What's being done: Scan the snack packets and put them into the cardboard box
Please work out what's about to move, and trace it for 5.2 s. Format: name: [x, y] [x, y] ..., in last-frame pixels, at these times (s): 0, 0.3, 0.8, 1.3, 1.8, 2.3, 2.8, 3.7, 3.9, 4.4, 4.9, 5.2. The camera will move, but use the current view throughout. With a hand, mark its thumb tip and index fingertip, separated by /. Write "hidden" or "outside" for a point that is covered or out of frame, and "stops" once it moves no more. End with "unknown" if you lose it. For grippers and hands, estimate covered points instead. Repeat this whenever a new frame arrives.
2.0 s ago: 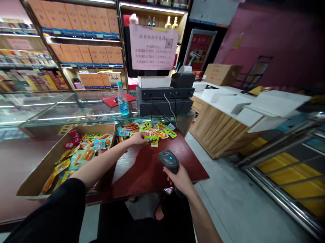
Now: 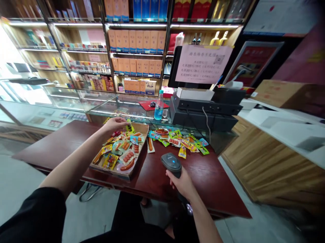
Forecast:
handheld barcode scanner: [173, 166] [173, 166] [197, 175] [210, 183] [188, 173] [185, 167] [186, 169] [183, 169] [177, 166] [174, 166] [192, 175] [194, 175]
long yellow snack packet: hidden hidden hidden [185, 143] [166, 143] [163, 146] [164, 147] [156, 135] [133, 124] [108, 135] stops
yellow-backed mini sausage packet: [175, 142] [175, 142] [178, 143] [168, 152] stops
left hand: [130, 123]/[126, 123] [132, 127]/[129, 126] [179, 142]/[178, 140] [184, 146]/[186, 147] [168, 138]/[165, 137] [161, 143]/[159, 140] [162, 144]/[161, 142] [152, 133]/[151, 132] [130, 123]/[129, 123] [133, 127]/[130, 128] [172, 150]/[172, 144] [170, 162]/[170, 150]
right hand: [167, 170]/[169, 170] [168, 170]/[170, 169] [190, 177]/[192, 176] [202, 184]/[203, 183] [182, 176]/[183, 174] [178, 169]/[180, 171] [179, 170]/[181, 171] [176, 172]/[178, 173] [170, 170]/[172, 172] [167, 170]/[170, 170] [185, 177]/[186, 178] [187, 178]/[188, 178]

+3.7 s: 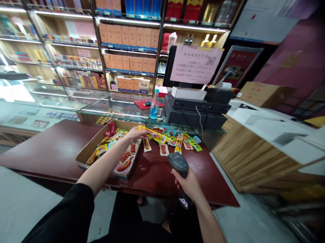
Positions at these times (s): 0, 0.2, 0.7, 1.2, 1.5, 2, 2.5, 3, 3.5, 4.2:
handheld barcode scanner: [180, 166] [174, 164] [171, 164] [189, 171] [190, 171] [186, 170] [186, 170] [186, 169] [188, 170] [177, 166]
long yellow snack packet: [152, 134] [129, 123] [102, 136] stops
yellow-backed mini sausage packet: [164, 150] [164, 150] [164, 150] [164, 150] [165, 151] [165, 146] [169, 148] [167, 150] [168, 150] [135, 124]
left hand: [149, 132]/[147, 131] [127, 122]/[125, 122] [130, 127]/[126, 128] [168, 149]/[168, 143] [166, 160]/[166, 148] [167, 148]/[167, 148] [171, 151]/[169, 148] [169, 151]/[169, 149] [168, 152]/[168, 149] [137, 129]/[134, 126]
right hand: [173, 169]/[175, 170] [167, 168]/[169, 169] [165, 168]/[167, 168] [182, 174]/[183, 174] [184, 174]/[185, 175] [180, 173]/[181, 171] [180, 173]/[181, 171] [180, 172]/[181, 170] [181, 172]/[183, 173] [171, 169]/[173, 171]

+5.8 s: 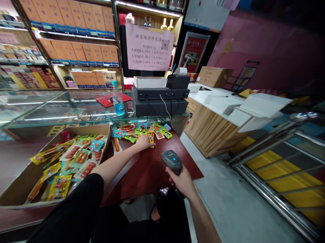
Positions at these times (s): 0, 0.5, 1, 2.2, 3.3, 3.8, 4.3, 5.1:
handheld barcode scanner: [174, 163] [172, 164] [159, 163] [185, 165] [165, 164] [148, 163] [144, 161] [143, 164]
long yellow snack packet: [151, 138] [147, 142] [136, 153] hidden [116, 161] stops
green snack packet: [167, 134] [167, 134] [167, 134] [167, 134] [149, 151] [130, 145] [130, 144] [105, 136]
yellow-backed mini sausage packet: [159, 135] [159, 135] [159, 135] [161, 137] [131, 155] stops
left hand: [155, 145]/[148, 137] [143, 149]/[141, 145] [131, 159]/[130, 154] [167, 144]/[167, 135] [145, 152]/[148, 146] [128, 146]/[122, 144] [127, 148]/[124, 144] [98, 134]/[95, 133]
right hand: [167, 167]/[169, 168] [165, 168]/[167, 168] [153, 168]/[156, 167] [178, 167]/[179, 167] [158, 169]/[161, 168] [141, 168]/[144, 166] [138, 167]/[141, 166] [137, 172]/[140, 168]

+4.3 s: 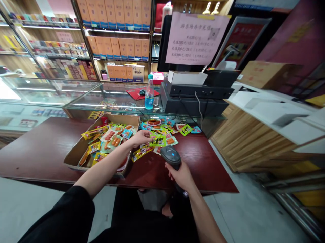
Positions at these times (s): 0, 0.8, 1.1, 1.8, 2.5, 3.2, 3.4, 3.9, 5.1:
handheld barcode scanner: [172, 159] [171, 161] [166, 162] [185, 167] [183, 166] [180, 165] [178, 164] [183, 164] [171, 161]
long yellow snack packet: [143, 151] [143, 151] [143, 151] [143, 151] [143, 151] [149, 144] [158, 141] [162, 139] [96, 129]
green snack packet: [158, 139] [137, 127] [121, 135] stops
left hand: [157, 142]/[153, 138] [134, 124]/[130, 123] [120, 121]/[116, 119] [167, 139]/[166, 136] [155, 137]/[158, 135] [152, 146]/[151, 141] [159, 137]/[157, 135] [159, 136]/[158, 132] [105, 121]/[103, 121]
right hand: [166, 163]/[168, 163] [165, 167]/[168, 165] [161, 167]/[163, 165] [179, 172]/[181, 169] [177, 170]/[179, 168] [173, 169]/[175, 166] [172, 169]/[175, 164] [176, 167]/[178, 166] [165, 167]/[168, 165]

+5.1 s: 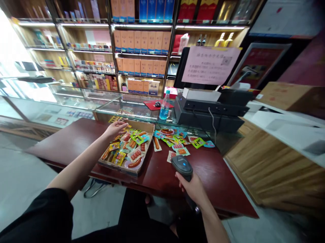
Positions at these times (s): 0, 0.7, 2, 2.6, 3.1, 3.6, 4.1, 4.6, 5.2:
handheld barcode scanner: [183, 169] [195, 174] [194, 178] [195, 173] [199, 173] [200, 174] [197, 174] [193, 175] [193, 177]
yellow-backed mini sausage packet: [171, 157] [171, 157] [179, 156] [180, 155] [180, 154] [176, 159] [175, 158] [177, 155] [178, 156]
left hand: [129, 125]/[126, 125] [173, 153]/[172, 150] [181, 155]/[178, 151] [181, 155]/[179, 154] [181, 153]/[179, 152] [174, 164]/[177, 161] [174, 161]/[173, 156] [184, 155]/[180, 154] [182, 156]/[178, 155]
right hand: [177, 173]/[179, 173] [188, 177]/[190, 177] [188, 180]/[190, 178] [188, 174]/[189, 175] [191, 173]/[189, 178] [191, 172]/[191, 177] [189, 174]/[188, 179] [185, 174]/[186, 180] [185, 177]/[186, 182]

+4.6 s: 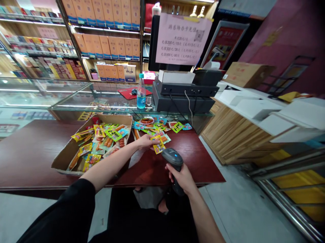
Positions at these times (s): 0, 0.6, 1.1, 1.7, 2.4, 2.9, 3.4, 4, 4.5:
handheld barcode scanner: [174, 161] [174, 163] [174, 166] [179, 160] [185, 161] [187, 164] [178, 160] [173, 159] [174, 159]
yellow-backed mini sausage packet: [158, 144] [159, 145] [159, 146] [128, 127] [120, 139] stops
green-backed sausage packet: [166, 138] [166, 138] [166, 138] [166, 138] [166, 138] [162, 142] [157, 143] [157, 142] [155, 135]
left hand: [163, 143]/[160, 143] [162, 145]/[159, 144] [161, 146]/[157, 145] [131, 126]/[127, 127] [164, 137]/[163, 135] [164, 146]/[163, 143] [158, 141]/[155, 142] [157, 143]/[155, 140] [159, 136]/[153, 134]
right hand: [166, 163]/[168, 167] [166, 166]/[168, 169] [166, 169]/[167, 172] [172, 163]/[172, 167] [177, 164]/[177, 167] [180, 166]/[179, 169] [170, 162]/[171, 165] [167, 162]/[170, 163] [167, 163]/[169, 164]

